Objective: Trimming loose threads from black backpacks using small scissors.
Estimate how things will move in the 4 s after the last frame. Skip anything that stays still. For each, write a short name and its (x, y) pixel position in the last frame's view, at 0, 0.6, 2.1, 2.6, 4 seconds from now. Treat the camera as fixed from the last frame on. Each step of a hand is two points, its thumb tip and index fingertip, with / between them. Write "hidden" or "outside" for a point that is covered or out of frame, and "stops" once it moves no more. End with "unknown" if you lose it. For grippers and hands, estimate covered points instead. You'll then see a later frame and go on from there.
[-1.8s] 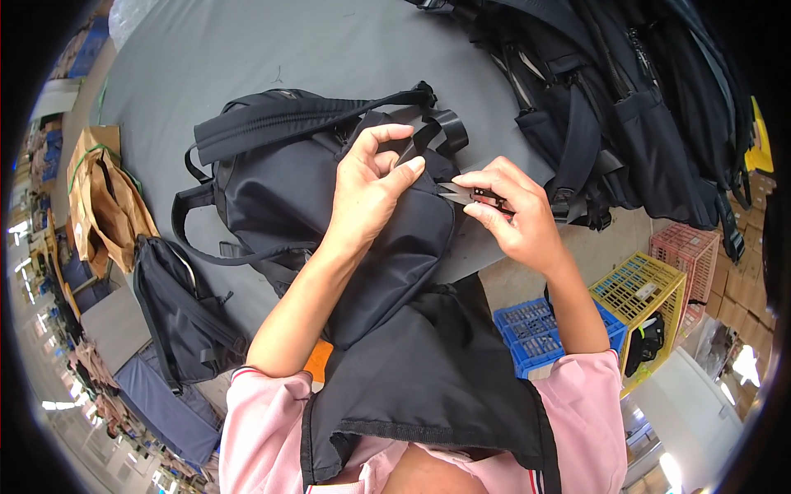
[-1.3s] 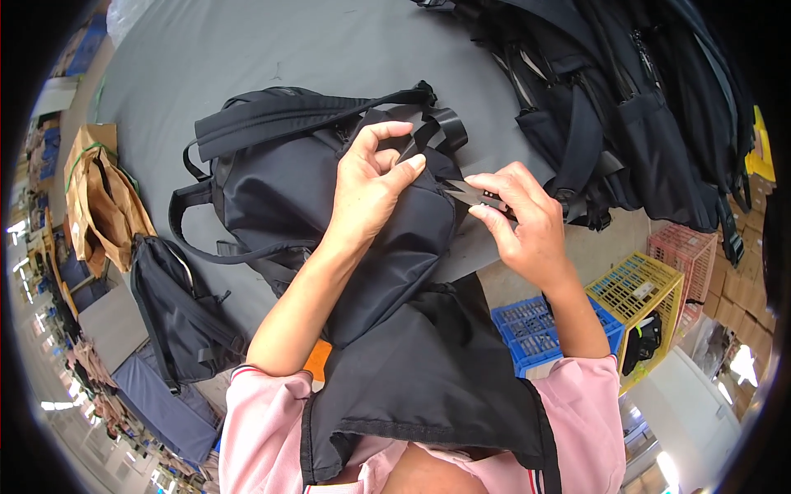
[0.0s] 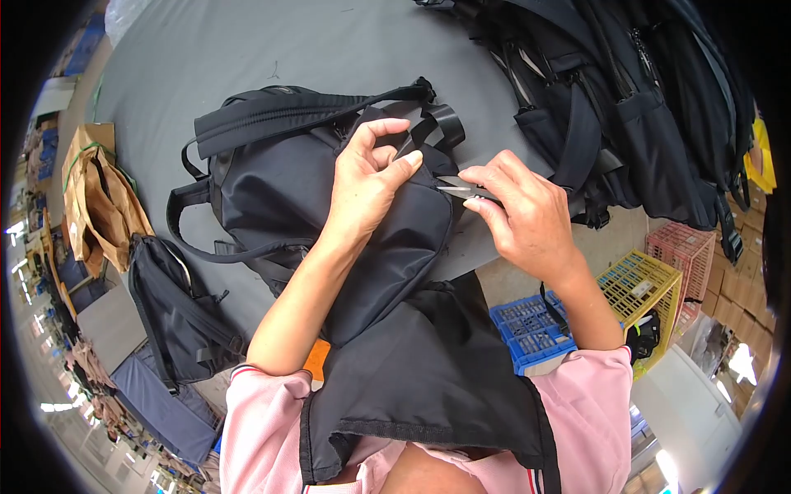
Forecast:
small black thread snips: (472, 190) (457, 193) (459, 212) stops
left hand: (418, 155)/(408, 128) (419, 156)/(407, 125) (402, 166)/(385, 143) stops
right hand: (475, 201)/(474, 180) (454, 203)/(452, 176) (458, 220)/(462, 204) (440, 218)/(449, 188) (458, 217)/(465, 202)

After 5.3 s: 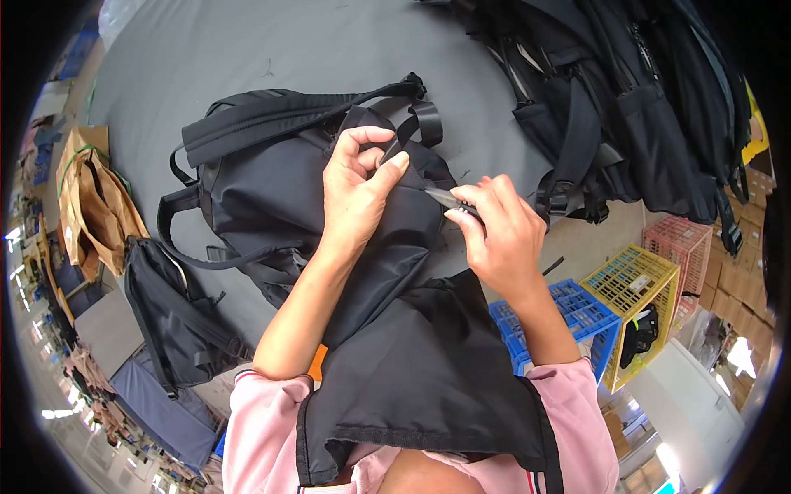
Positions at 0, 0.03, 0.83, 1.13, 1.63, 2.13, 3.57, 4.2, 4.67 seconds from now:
black backpack: (305, 207) (305, 208) (308, 210) (311, 208) (292, 197) (246, 215) hidden (279, 230) (271, 226)
small black thread snips: (459, 204) (458, 204) (473, 212) (468, 204) (466, 135) (495, 159) (462, 216) (473, 210) (439, 208)
left hand: (404, 158)/(389, 136) (404, 158)/(389, 137) (403, 157)/(391, 136) (403, 161)/(392, 137) (429, 173)/(429, 153) (377, 147)/(366, 123) unknown
right hand: (457, 210)/(463, 192) (458, 210)/(464, 192) (454, 214)/(463, 201) (453, 207)/(462, 193) (441, 139)/(441, 119) (456, 168)/(460, 160) (454, 217)/(462, 200) (445, 215)/(447, 191) (418, 211)/(425, 190)

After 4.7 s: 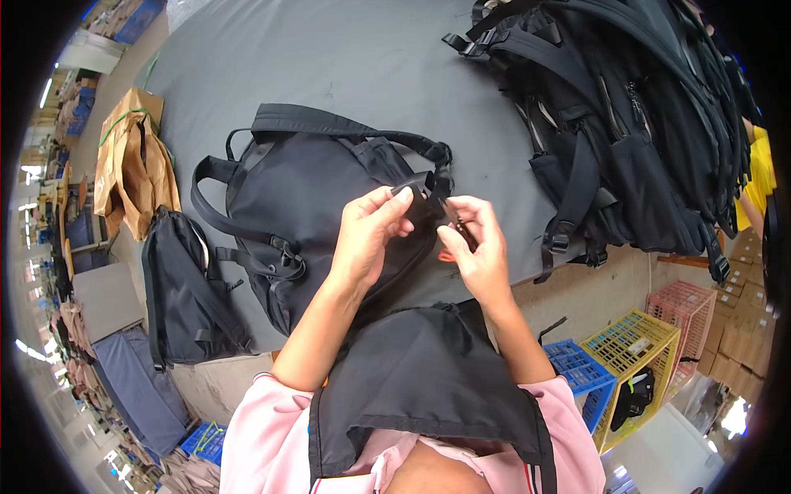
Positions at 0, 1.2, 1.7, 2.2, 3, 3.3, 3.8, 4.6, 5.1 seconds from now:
black backpack: (319, 212) (325, 209) (315, 205) (306, 218) (304, 225) stops
small black thread snips: (460, 226) (488, 192) (475, 160) (419, 286) (445, 236) (445, 231) (427, 241) (415, 244) (419, 250)
left hand: (406, 190)/(414, 199) (423, 237)/(430, 230) (399, 213)/(407, 191) (384, 240)/(378, 211) (392, 241)/(388, 217) (384, 244)/(387, 222) (386, 253)/(395, 230) (391, 255)/(400, 236) (396, 258)/(394, 228)
right hand: (442, 226)/(450, 210) (467, 192)/(473, 182) (452, 172)/(450, 160) (413, 275)/(396, 251) (413, 240)/(412, 219) (432, 238)/(435, 214) (429, 246)/(422, 222) (423, 253)/(419, 232) (423, 256)/(418, 232)

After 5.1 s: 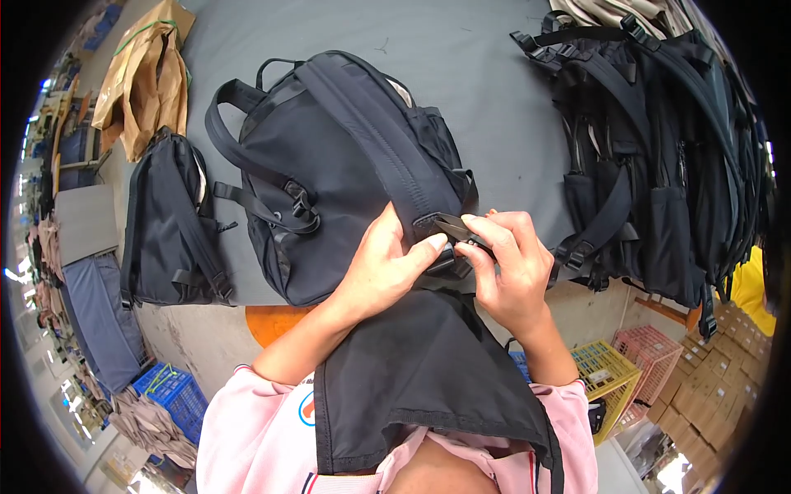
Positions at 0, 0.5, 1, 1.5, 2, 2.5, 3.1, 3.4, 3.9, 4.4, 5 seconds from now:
black backpack: (342, 175) (344, 178) (348, 177) (349, 175) (349, 178) (349, 174) (348, 178) (362, 174) (355, 171) (356, 173) (336, 164)
small black thread snips: (465, 235) (466, 228) (474, 233) (470, 230) (478, 232) (470, 232) (478, 185) (481, 180) (492, 220) (492, 214) (578, 279)
left hand: (442, 238)/(442, 205) (438, 236)/(442, 203) (438, 229)/(448, 205) (439, 229)/(446, 208) (438, 232)/(448, 211) (435, 224)/(447, 214) (453, 234)/(472, 240) (473, 257)/(437, 227) (442, 217)/(435, 197) (442, 219)/(437, 198) (519, 205)/(462, 189)
right hand: (465, 241)/(473, 217) (453, 238)/(461, 216) (467, 237)/(480, 214) (469, 235)/(479, 214) (466, 238)/(475, 216) (473, 240)/(476, 224) (458, 200)/(451, 162) (455, 188)/(443, 169) (478, 218)/(492, 195) (478, 218)/(485, 197) (549, 236)/(548, 218)

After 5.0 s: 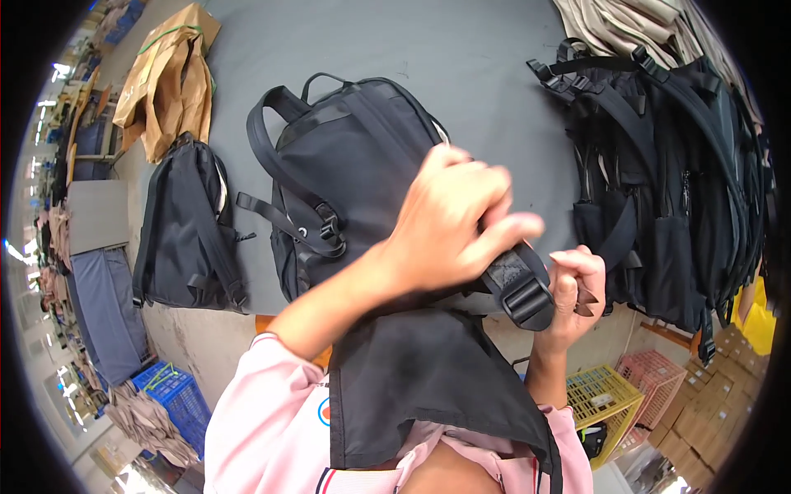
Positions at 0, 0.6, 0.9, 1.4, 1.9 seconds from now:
black backpack: (365, 188) (387, 205) (376, 199) (359, 201) (370, 199)
small black thread snips: (581, 300) (567, 215) (521, 179) (545, 113) (525, 119)
left hand: (530, 233)/(479, 217) (297, 145)/(250, 131) (292, 177)/(276, 157) (217, 146)/(223, 130) (257, 152)/(246, 132)
right hand: (556, 261)/(556, 245) (565, 200)/(550, 206) (504, 187)/(514, 183) (530, 116)/(527, 133) (507, 119)/(503, 121)

